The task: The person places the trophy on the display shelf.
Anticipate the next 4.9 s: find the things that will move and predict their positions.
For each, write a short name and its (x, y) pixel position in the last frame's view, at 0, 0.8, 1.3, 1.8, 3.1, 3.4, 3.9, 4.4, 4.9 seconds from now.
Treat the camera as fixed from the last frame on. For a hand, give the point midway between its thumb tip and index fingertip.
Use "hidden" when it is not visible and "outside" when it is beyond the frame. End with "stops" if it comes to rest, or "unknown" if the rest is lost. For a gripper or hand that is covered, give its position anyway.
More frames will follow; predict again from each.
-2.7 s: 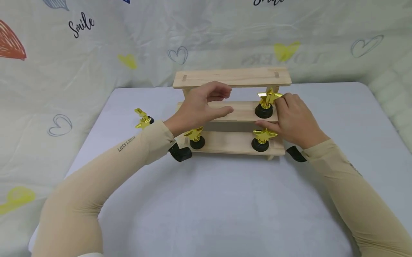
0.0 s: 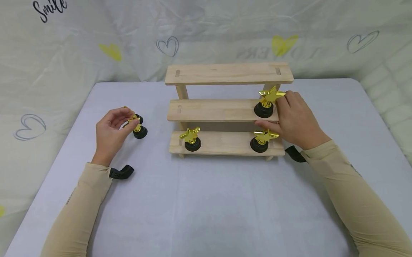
gold star trophy with black base: (136, 128) (136, 128) (137, 128) (137, 127) (139, 127) (140, 128) (141, 126) (143, 120) (145, 114)
left hand: (139, 117) (140, 123) (143, 127) (143, 129) (146, 130) (147, 131) (148, 129) (150, 125) (152, 118)

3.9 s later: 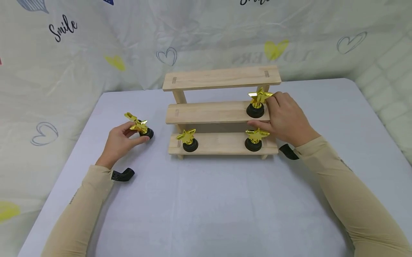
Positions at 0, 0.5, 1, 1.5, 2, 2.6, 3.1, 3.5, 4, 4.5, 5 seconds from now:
gold star trophy with black base: (143, 129) (144, 124) (145, 118) (147, 110) (157, 105) (174, 106) (181, 106) stops
left hand: (150, 132) (151, 128) (152, 121) (157, 114) (166, 110) (180, 110) (188, 110) stops

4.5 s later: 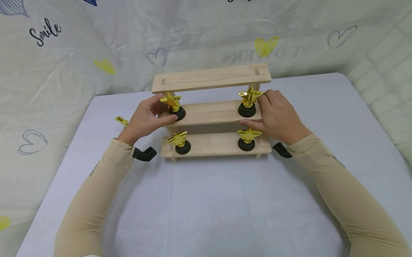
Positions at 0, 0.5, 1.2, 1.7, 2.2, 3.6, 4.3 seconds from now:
left hand: (181, 110) (181, 110) (163, 110) (131, 104) (117, 110) (125, 117) (132, 123)

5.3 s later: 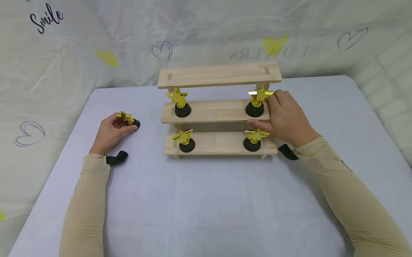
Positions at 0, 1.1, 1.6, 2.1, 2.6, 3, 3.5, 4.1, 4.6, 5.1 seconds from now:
gold star trophy with black base: (129, 121) (128, 118) (127, 115) (129, 112) (121, 105) (119, 96) (121, 83) (131, 60) (149, 47) (175, 44)
left hand: (138, 123) (136, 121) (135, 116) (136, 114) (129, 107) (128, 99) (130, 86) (140, 66) (157, 53) (182, 52)

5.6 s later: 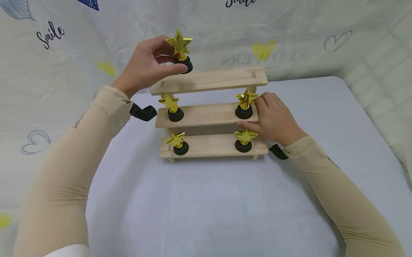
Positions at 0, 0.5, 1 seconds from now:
gold star trophy with black base: (182, 54) (201, 57) hidden
left hand: (189, 60) (208, 65) unknown

